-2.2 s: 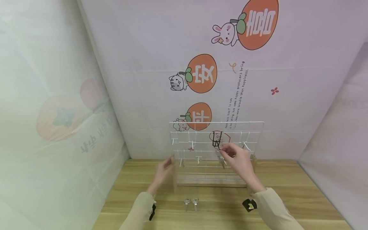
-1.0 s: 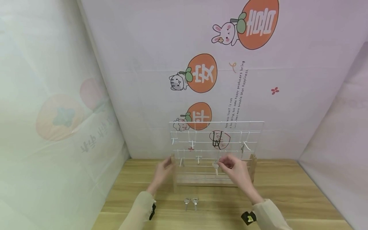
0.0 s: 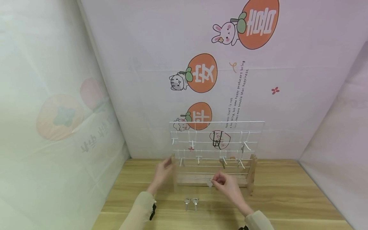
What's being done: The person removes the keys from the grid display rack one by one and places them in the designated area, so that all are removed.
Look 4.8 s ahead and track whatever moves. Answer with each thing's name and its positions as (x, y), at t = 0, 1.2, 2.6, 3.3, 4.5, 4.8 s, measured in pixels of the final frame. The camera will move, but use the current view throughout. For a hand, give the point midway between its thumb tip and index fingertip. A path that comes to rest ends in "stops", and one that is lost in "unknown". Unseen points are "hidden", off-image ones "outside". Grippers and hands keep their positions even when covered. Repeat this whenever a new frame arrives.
silver key: (210, 185) (207, 198) (204, 202) stops
right hand: (216, 182) (213, 195) (210, 199) stops

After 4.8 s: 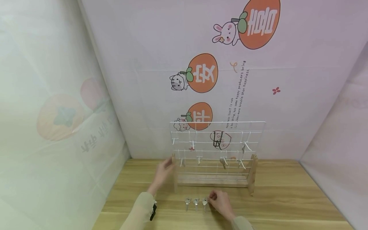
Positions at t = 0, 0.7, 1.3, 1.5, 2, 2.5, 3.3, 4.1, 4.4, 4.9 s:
right hand: (212, 200) (217, 192) (225, 179) (229, 173) (240, 164) (251, 154) (251, 146) (250, 147) (251, 148) (252, 150)

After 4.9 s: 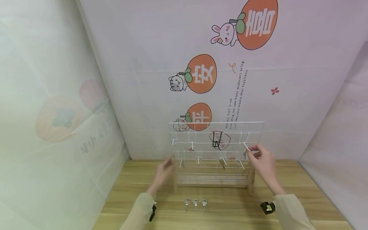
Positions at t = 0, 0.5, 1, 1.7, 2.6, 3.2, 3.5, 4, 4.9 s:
silver key: (245, 154) (245, 156) (245, 157) (241, 164) (231, 181) (225, 192) (223, 195) (220, 201) (214, 203)
right hand: (251, 151) (253, 152) (254, 154) (249, 163) (239, 180) (232, 190) (230, 194) (227, 199) (221, 200)

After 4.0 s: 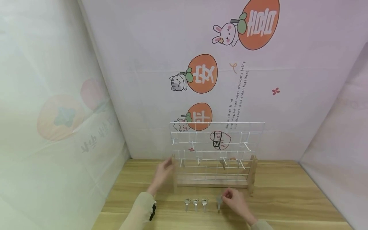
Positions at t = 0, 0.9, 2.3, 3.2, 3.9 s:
silver key: (220, 201) (214, 203) stops
right hand: (227, 199) (221, 200) (219, 200) (221, 197) (213, 186)

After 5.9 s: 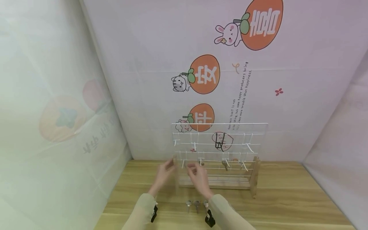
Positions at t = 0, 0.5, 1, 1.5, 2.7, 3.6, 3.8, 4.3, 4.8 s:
silver key: (185, 164) (185, 164) (185, 164) (184, 165) (182, 174) (190, 182) (197, 186) (209, 191) (217, 199)
right hand: (191, 167) (189, 165) (187, 165) (188, 165) (188, 169) (196, 178) (203, 182) (215, 188) (223, 196)

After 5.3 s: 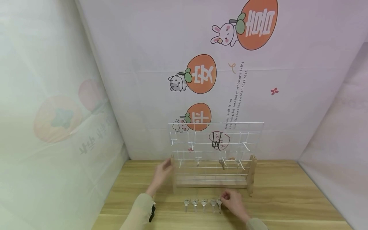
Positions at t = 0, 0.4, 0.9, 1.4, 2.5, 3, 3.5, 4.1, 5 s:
right hand: (225, 200) (226, 201) (226, 201) (226, 201) (223, 195) (218, 187) (212, 178) (206, 169) (202, 163)

